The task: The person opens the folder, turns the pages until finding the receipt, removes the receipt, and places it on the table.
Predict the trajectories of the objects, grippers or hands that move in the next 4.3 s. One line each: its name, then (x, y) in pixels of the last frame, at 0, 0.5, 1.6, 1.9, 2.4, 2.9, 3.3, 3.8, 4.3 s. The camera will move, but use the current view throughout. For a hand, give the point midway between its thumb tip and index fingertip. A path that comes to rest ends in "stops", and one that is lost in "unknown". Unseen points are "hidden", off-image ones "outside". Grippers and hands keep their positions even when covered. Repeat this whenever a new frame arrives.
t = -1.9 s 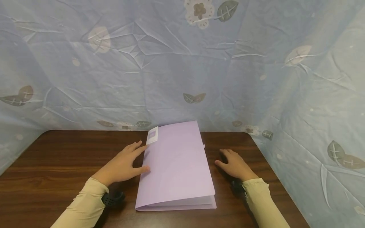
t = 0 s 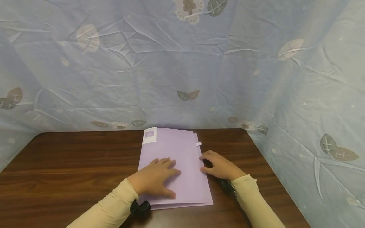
purple folder: (173, 167) (173, 166) (173, 165) (173, 164) (173, 162) (173, 162) (172, 162) (171, 161) (160, 161)
left hand: (177, 183) (190, 193) (195, 187) (195, 185) (203, 181) (202, 178) (199, 177) (178, 175) (153, 167)

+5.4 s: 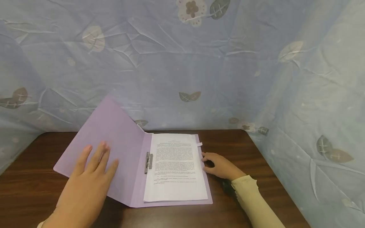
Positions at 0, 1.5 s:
left hand: (109, 173) (131, 173)

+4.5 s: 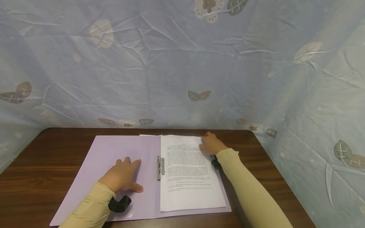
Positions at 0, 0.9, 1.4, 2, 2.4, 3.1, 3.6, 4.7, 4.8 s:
purple folder: (149, 174) (149, 174) (149, 174) (149, 174) (149, 174) (149, 174) (149, 174) (165, 173) (166, 173)
white printed page: (188, 170) (188, 171) (188, 171) (188, 171) (188, 170) (187, 169) (191, 168) (204, 168) (205, 166)
right hand: (200, 142) (202, 143) (202, 144) (203, 138) (205, 143) (208, 160) (212, 159) (225, 155) (225, 153)

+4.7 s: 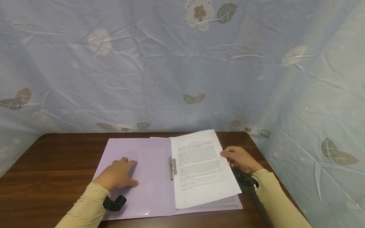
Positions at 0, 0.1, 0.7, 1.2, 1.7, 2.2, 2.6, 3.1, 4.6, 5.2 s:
white printed page: (200, 168) (201, 167) (190, 159) (169, 165) (158, 166) (151, 171) (151, 174) (151, 172) stops
left hand: (137, 172) (137, 173) (138, 173) (137, 173) (136, 169) (125, 149) (129, 154) (131, 154) (134, 163) (138, 166)
right hand: (220, 155) (220, 153) (197, 133) (161, 136) (143, 146) (134, 157) (132, 163) (141, 166) (214, 160) (214, 160)

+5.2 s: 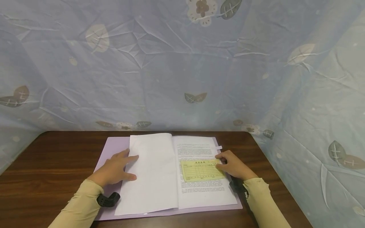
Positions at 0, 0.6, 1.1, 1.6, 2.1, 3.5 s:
yellow receipt: (202, 170) (204, 169) (204, 172) (204, 171) (211, 166) (245, 162)
right hand: (216, 161) (217, 162) (218, 164) (218, 161) (225, 155) (254, 154)

